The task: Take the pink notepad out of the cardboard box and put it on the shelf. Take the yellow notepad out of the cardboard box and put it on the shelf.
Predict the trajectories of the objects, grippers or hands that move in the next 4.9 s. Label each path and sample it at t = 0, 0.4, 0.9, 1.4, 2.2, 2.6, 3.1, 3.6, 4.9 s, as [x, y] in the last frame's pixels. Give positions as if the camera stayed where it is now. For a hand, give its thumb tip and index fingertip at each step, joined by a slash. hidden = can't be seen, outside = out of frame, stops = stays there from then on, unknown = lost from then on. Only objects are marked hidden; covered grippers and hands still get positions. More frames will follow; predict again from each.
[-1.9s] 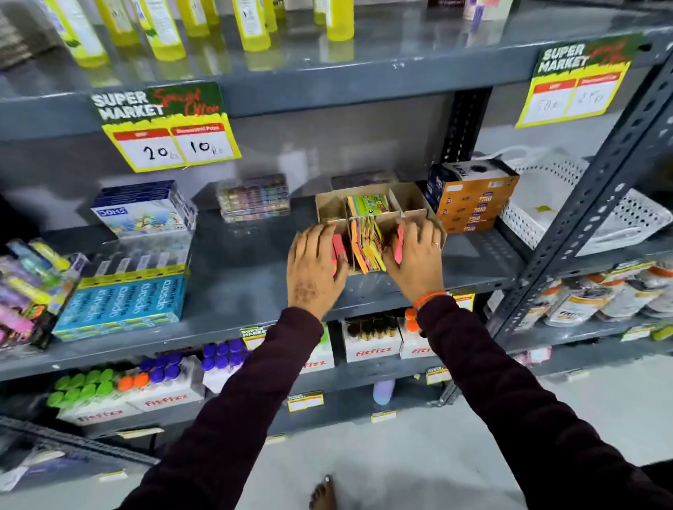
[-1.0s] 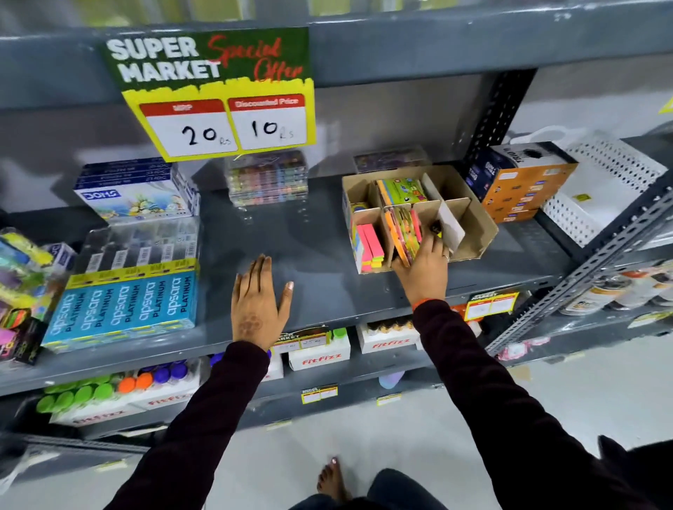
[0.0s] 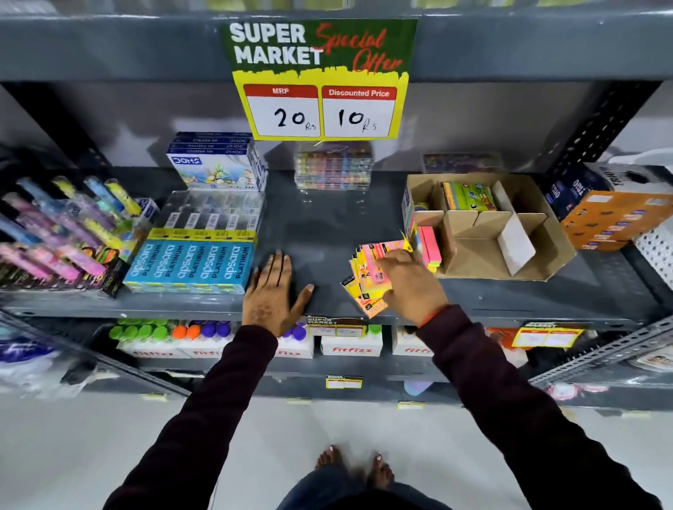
pink notepad: [374, 263] [334, 250] [326, 254] [329, 201] [304, 203] [323, 216] [300, 219] stops
yellow notepad: hidden hidden hidden [376, 260] [376, 260] [376, 260] [359, 239] [302, 219] [288, 223]
left hand: [309, 285]/[284, 256] [313, 285]/[287, 251] [307, 320]/[292, 256] [310, 319]/[282, 259] [307, 316]/[281, 260] [305, 322]/[281, 261] [306, 320]/[281, 261] [309, 315]/[281, 260] [306, 321]/[281, 261]
right hand: [388, 284]/[382, 258] [367, 265]/[389, 250] [375, 261]/[384, 255] [367, 194]/[358, 184] [327, 229]/[347, 202] [366, 257]/[363, 216] [361, 261]/[365, 239] [305, 222]/[304, 198] [366, 278]/[387, 267]

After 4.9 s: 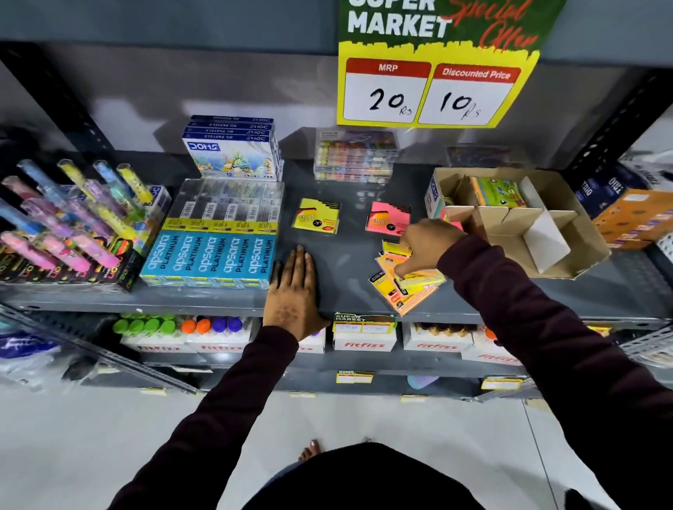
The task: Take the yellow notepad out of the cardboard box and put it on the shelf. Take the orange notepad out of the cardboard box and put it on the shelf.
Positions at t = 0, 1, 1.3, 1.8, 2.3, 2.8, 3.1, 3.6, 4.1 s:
orange notepad: [412, 273] [352, 258] stops
second yellow notepad: hidden [402, 264] [401, 258] [391, 238] [382, 220] [316, 209] [312, 211] hidden hidden
right hand: [397, 274]/[419, 263] [418, 290]/[401, 246] [413, 277]/[404, 238] [400, 211]/[392, 200] [383, 240]/[390, 205] [317, 227]/[327, 192] [314, 232]/[320, 193] [355, 247]/[375, 220] [388, 281]/[413, 256]

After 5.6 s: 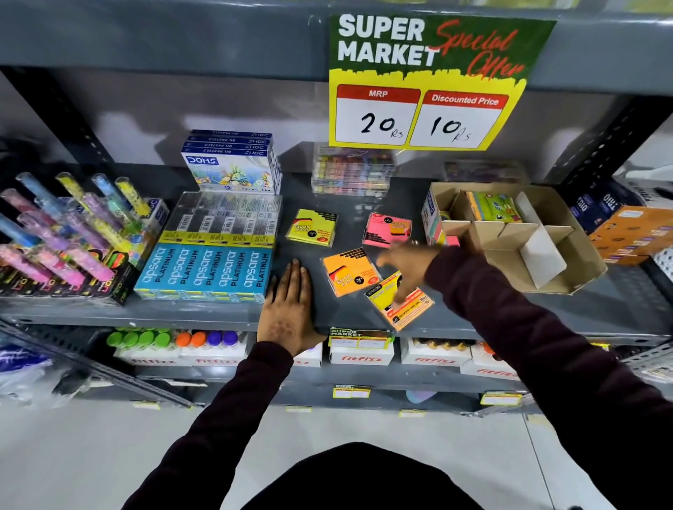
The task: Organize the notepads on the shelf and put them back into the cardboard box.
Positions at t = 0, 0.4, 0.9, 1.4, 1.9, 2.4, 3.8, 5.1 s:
pink notepad: [387, 230] [387, 230] [387, 230] [387, 230] [387, 230] [387, 230] [518, 230] [490, 274]
yellow notepad: [311, 227] [311, 227] [311, 227] [311, 227] [311, 227] [311, 227] [311, 227] [326, 224]
orange notepad: [350, 271] [350, 271] [347, 275] [345, 271] [465, 218] [488, 266] [494, 276] hidden
right hand: [390, 301]/[381, 261] [400, 291]/[392, 272] [367, 296]/[355, 269] [354, 293]/[336, 246] [450, 226]/[487, 234] [486, 263]/[499, 256] [485, 243]/[513, 247] [330, 245]/[348, 219]

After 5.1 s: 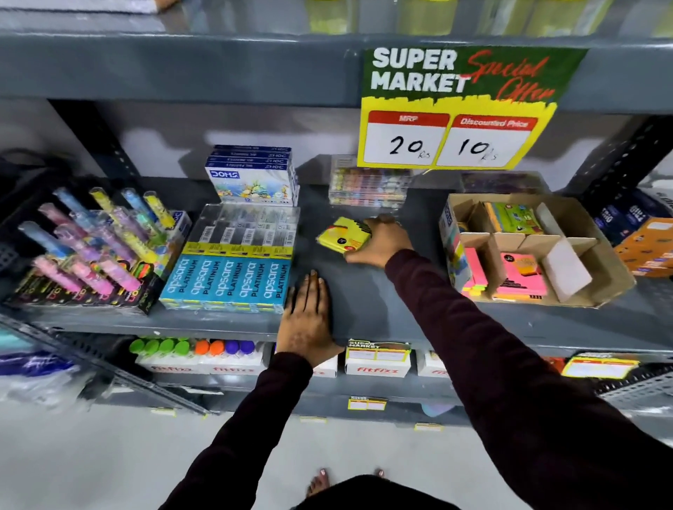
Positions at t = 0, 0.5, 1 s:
yellow notepad: [344, 236] [523, 251] [521, 264]
right hand: [348, 256]/[366, 230] [512, 261]/[560, 273] [512, 270]/[562, 273]

